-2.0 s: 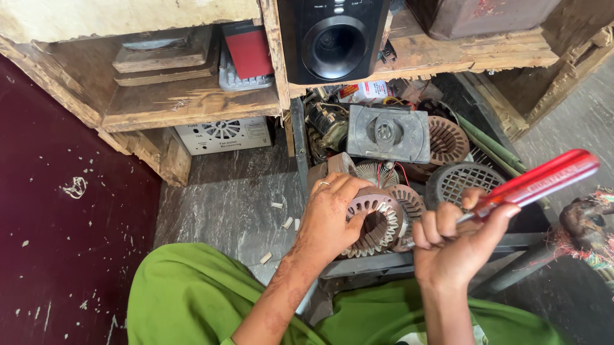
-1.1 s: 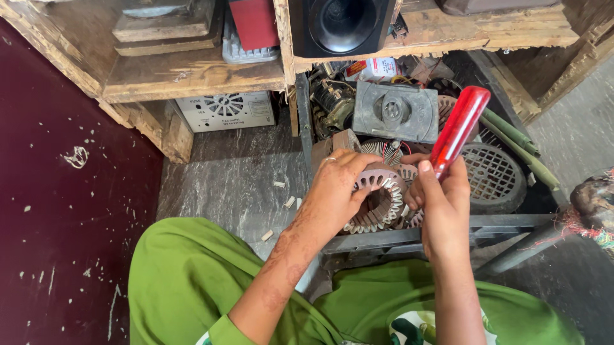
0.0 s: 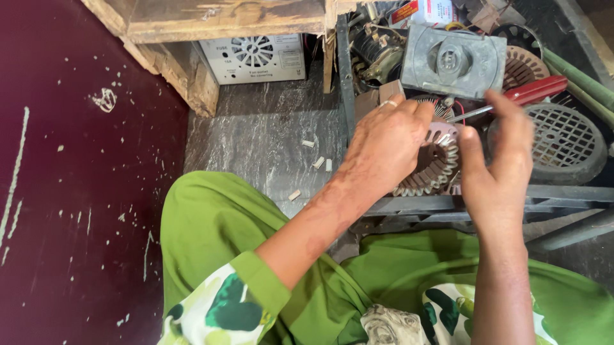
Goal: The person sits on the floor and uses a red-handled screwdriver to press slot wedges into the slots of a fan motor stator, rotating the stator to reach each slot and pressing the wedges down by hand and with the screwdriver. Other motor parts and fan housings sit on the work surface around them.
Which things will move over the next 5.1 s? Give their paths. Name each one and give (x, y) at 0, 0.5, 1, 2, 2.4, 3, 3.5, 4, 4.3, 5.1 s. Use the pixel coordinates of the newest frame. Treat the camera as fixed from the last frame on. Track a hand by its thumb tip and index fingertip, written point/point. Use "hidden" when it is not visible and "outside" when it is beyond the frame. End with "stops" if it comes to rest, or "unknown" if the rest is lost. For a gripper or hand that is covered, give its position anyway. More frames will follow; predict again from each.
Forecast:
red-handled screwdriver: (513, 99) (513, 99) (513, 99) (513, 99) (513, 99) (513, 99) (513, 99) (513, 99) (513, 99) (500, 94)
round stator with white slot inserts: (427, 161) (434, 162) (440, 159) (411, 171) (435, 151) (432, 160) (437, 161) (438, 158) (439, 156) (434, 145)
small white slot insert: hidden hidden (456, 107) (328, 162) (311, 158) stops
left hand: (410, 134)/(424, 110) (424, 132)/(434, 104) (422, 140)/(447, 89) (438, 133)/(432, 100) (425, 137)/(442, 100) (444, 119)/(451, 103) (450, 130)/(456, 109) (443, 149)/(459, 112) (441, 150)/(454, 116) (452, 138)/(447, 113)
right hand: (467, 128)/(491, 96) (469, 120)/(456, 117) (466, 101)/(445, 108) (357, 89)/(354, 48) (466, 117)/(463, 97) (456, 131)/(447, 126) (447, 139)/(447, 131) (468, 136)/(449, 122) (491, 121)/(477, 105) (496, 107)/(509, 81)

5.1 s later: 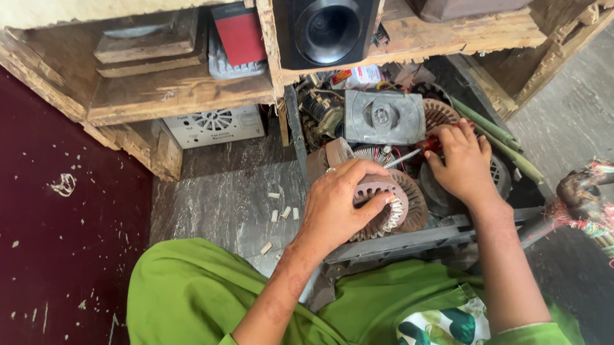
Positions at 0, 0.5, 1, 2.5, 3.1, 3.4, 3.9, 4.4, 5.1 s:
red-handled screwdriver: (429, 145) (438, 136) (495, 189) (473, 181) (465, 202) (422, 208) (418, 209) (514, 182) (509, 185)
left hand: (390, 197)/(382, 176) (392, 202)/(388, 178) (387, 207)/(390, 172) (388, 197)/(391, 159) (380, 170)/(385, 158) (379, 168)/(384, 160) (379, 169)/(384, 166) stops
right hand: (428, 155)/(433, 133) (428, 145)/(452, 131) (571, 169)/(502, 212) (458, 174)/(486, 146) (483, 180)/(467, 170) (460, 204)/(437, 180) (432, 218)/(414, 196) (536, 182)/(534, 172) (575, 210)/(543, 185)

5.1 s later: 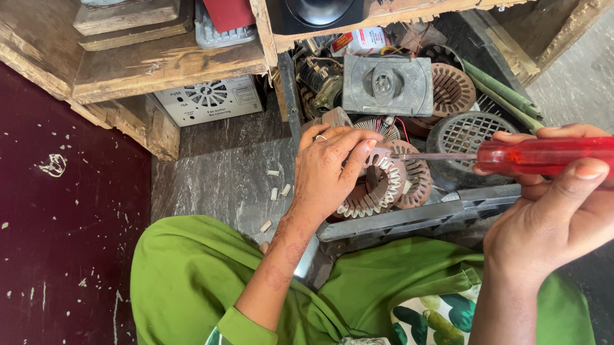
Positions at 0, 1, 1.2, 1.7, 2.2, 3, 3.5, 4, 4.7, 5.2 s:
red-handled screwdriver: (513, 156) (508, 156) (509, 155) (509, 154) (450, 153) (509, 153) (508, 152) (507, 140) (498, 138) (492, 146)
left hand: (369, 143)/(374, 140) (369, 143)/(375, 139) (369, 143)/(375, 138) (369, 142)/(375, 139) (371, 142)/(375, 139) (382, 168)/(382, 139) (379, 172)/(380, 140) (375, 173)/(382, 143) (370, 140)/(383, 138) (364, 135)/(377, 137)
right hand: (588, 184)/(553, 156) (588, 181)/(549, 158) (591, 180)/(549, 157) (584, 180)/(548, 157) (485, 149)/(515, 136) (553, 157)/(600, 141) (555, 152)/(613, 135) (512, 141)/(574, 119) (485, 144)/(508, 125) (510, 152)/(516, 135)

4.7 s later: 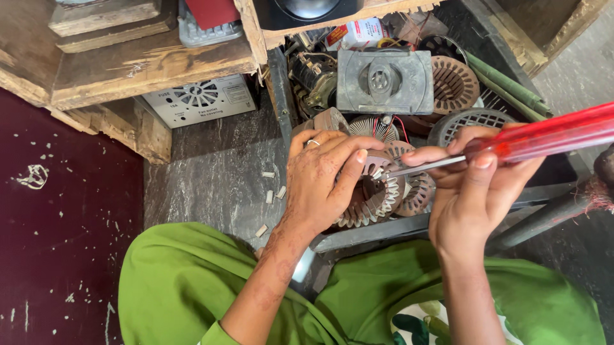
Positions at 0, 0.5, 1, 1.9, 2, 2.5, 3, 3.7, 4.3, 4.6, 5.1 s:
red-handled screwdriver: (504, 149) (497, 156) (494, 162) (499, 153) (499, 146) (512, 148) (502, 148) (500, 149) (496, 146) stops
left hand: (363, 151)/(377, 147) (356, 145)/(371, 146) (364, 152)/(371, 146) (367, 149)/(377, 145) (368, 150)/(378, 145) (386, 186)/(386, 153) (381, 190)/(384, 157) (385, 194)/(387, 154) (396, 206)/(387, 154) (393, 202)/(387, 151) (389, 188)/(388, 151)
right hand: (489, 154)/(515, 132) (517, 163)/(524, 141) (510, 171)/(545, 147) (503, 159)/(527, 140) (504, 149)/(521, 131) (536, 149)/(533, 131) (516, 157)/(528, 132) (510, 152)/(529, 125) (505, 160)/(522, 128) (508, 157)/(518, 126) (498, 165)/(517, 132)

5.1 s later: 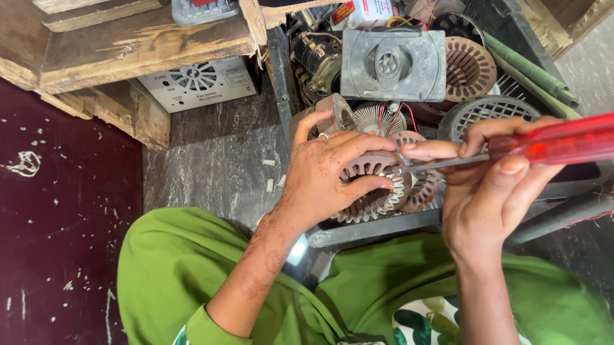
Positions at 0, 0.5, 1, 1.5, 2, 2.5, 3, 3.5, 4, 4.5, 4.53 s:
red-handled screwdriver: (507, 149) (525, 173) (513, 167) (509, 170) (509, 167) (518, 172) (518, 172) (514, 175) (515, 173) stops
left hand: (391, 187)/(392, 147) (380, 187)/(391, 156) (384, 189)/(390, 154) (384, 190)/(390, 155) (379, 184)/(390, 154) (379, 191)/(392, 159) (382, 191)/(394, 156) stops
right hand: (512, 168)/(536, 130) (529, 188)/(555, 153) (538, 184)/(547, 144) (536, 190)/(560, 147) (538, 185)/(548, 146) (544, 193)/(543, 149) (549, 188)/(553, 149) (532, 197)/(560, 153) (546, 191)/(567, 153) (536, 191)/(547, 152) (540, 189)/(546, 151)

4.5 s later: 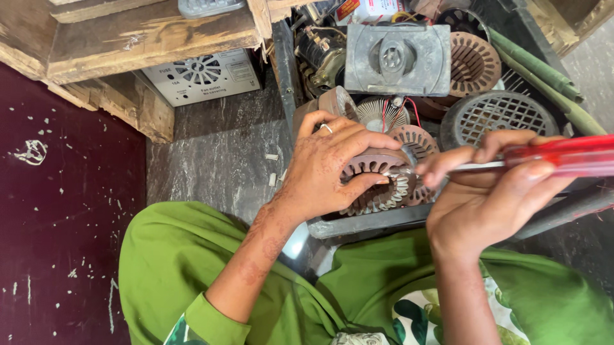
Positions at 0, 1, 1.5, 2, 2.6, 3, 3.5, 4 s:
red-handled screwdriver: (513, 160) (512, 161) (504, 155) (510, 160) (517, 169) (525, 180) (509, 188) (515, 127)
left hand: (385, 183)/(393, 147) (383, 184)/(390, 150) (397, 201)/(393, 146) (389, 184)/(393, 147) (387, 183)/(391, 148) (393, 198)/(393, 150) (402, 211)/(397, 136) (395, 187)/(393, 145)
right hand: (541, 178)/(547, 142) (541, 177)/(562, 143) (523, 174)/(534, 134) (543, 172)/(550, 138) (524, 181)/(545, 148) (524, 191)/(541, 151) (507, 203)/(535, 166) (518, 131)/(528, 117)

